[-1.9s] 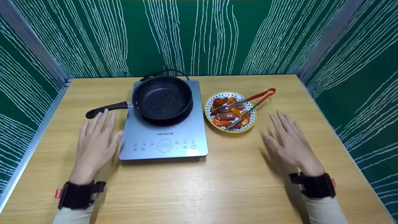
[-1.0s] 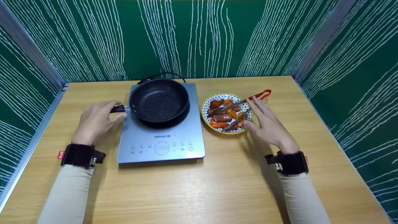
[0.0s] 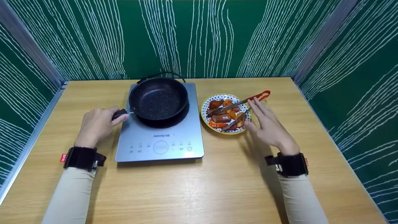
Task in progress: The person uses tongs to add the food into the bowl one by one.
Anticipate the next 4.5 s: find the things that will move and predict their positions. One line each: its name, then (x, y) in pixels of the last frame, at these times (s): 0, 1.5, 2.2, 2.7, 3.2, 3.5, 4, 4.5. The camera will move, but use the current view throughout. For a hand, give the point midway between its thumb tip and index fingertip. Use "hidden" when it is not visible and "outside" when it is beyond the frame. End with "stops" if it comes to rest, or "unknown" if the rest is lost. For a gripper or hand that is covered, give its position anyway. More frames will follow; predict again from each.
metal tongs with red handle: (244, 105) (244, 105) (244, 105) (245, 105) (243, 106) (244, 108) (247, 113) (249, 109)
left hand: (131, 116) (142, 125) stops

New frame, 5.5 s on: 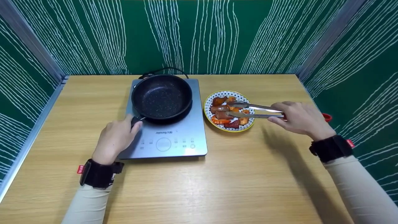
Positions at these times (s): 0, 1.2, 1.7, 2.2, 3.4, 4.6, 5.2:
metal tongs with red handle: (271, 111) (267, 113) (266, 113) (267, 114) (268, 117) (269, 116) (247, 101)
sausage piece: (224, 115) (224, 115) (223, 114) (224, 115) (225, 115) (228, 113) (202, 91)
right hand: (277, 114) (271, 116) (271, 117) (272, 119) (274, 120) (278, 120) (254, 102)

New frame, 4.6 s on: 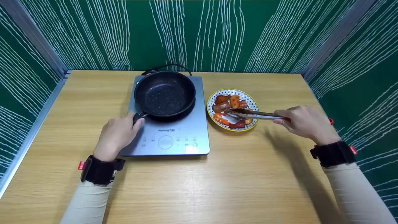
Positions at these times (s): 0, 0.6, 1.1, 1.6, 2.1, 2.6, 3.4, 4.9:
metal tongs with red handle: (274, 116) (252, 100) (212, 94) (200, 92) (191, 91) (194, 91) (201, 91) (270, 113)
sausage piece: (231, 112) (205, 89) (175, 88) (169, 89) (162, 87) (163, 87) (167, 86) (167, 86)
right hand: (283, 120) (259, 102) (225, 97) (211, 94) (202, 91) (204, 91) (211, 91) (275, 115)

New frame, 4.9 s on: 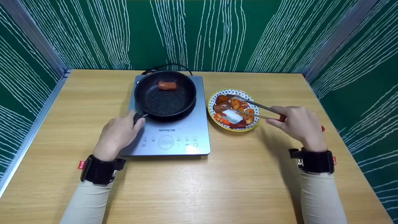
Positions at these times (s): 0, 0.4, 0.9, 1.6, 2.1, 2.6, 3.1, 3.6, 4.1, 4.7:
right hand: (276, 115) (277, 117) (272, 117) stops

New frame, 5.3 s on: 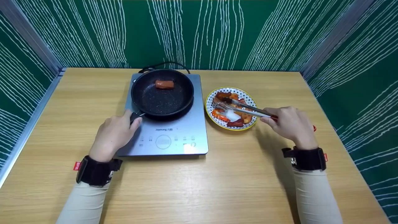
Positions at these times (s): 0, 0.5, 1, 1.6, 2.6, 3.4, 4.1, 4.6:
metal tongs with red handle: (263, 113) (260, 110) (228, 95) (195, 96) (191, 95) (214, 94) (260, 105) (263, 108)
sausage piece: (221, 103) (214, 95) (182, 86) (158, 91) stops
right hand: (269, 116) (265, 110) (236, 99) (204, 98) (200, 95) (223, 96) (265, 106) (270, 111)

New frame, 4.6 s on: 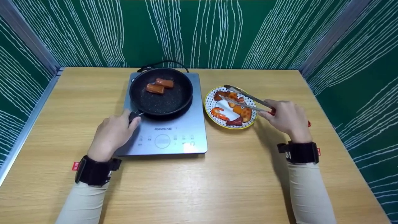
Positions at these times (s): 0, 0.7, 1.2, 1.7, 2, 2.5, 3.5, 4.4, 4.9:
metal tongs with red handle: (262, 106) (259, 109) (259, 109) (257, 109) (258, 109) (258, 109) (259, 103) (224, 92) (213, 91)
brown chicken wing: (220, 96) (220, 96) (218, 99) (218, 98) (218, 98) (218, 98) (219, 85) (182, 84) (177, 88)
right hand: (269, 109) (264, 111) (265, 110) (263, 111) (263, 112) (264, 112) (264, 105) (234, 96) (221, 92)

